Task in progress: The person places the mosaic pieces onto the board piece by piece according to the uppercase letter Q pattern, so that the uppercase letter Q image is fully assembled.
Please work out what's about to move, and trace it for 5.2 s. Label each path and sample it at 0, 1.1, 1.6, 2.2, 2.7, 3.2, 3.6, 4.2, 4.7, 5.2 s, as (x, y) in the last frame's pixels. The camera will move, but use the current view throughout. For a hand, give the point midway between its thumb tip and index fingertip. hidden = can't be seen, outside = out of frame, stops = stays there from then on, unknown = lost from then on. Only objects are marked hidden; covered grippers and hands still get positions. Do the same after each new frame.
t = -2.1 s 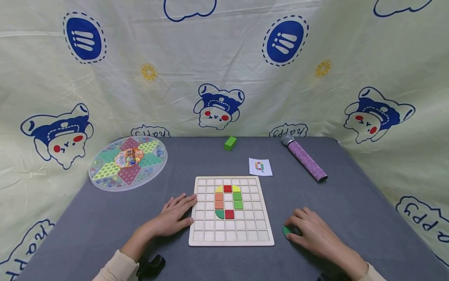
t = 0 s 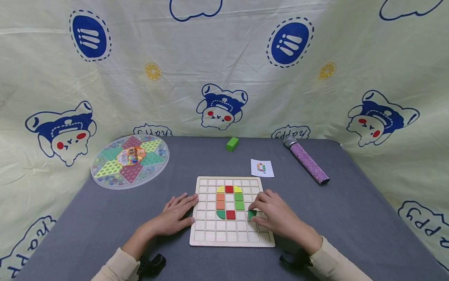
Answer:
green quarter-circle mosaic piece: (252, 215) (240, 214) stops
right hand: (258, 213) (247, 213) (247, 213) (248, 212) (266, 211) (288, 218) (297, 222) (300, 220) stops

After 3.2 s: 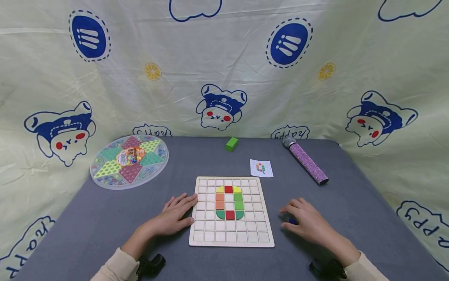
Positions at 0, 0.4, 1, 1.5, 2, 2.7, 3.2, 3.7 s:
small blue mosaic piece: (293, 222) (294, 222) (293, 222) (295, 224) (296, 224) (284, 222) (260, 223) (243, 223)
right hand: (287, 218) (296, 222) (299, 220) (300, 222) (302, 222) (290, 220) (266, 221) (250, 222)

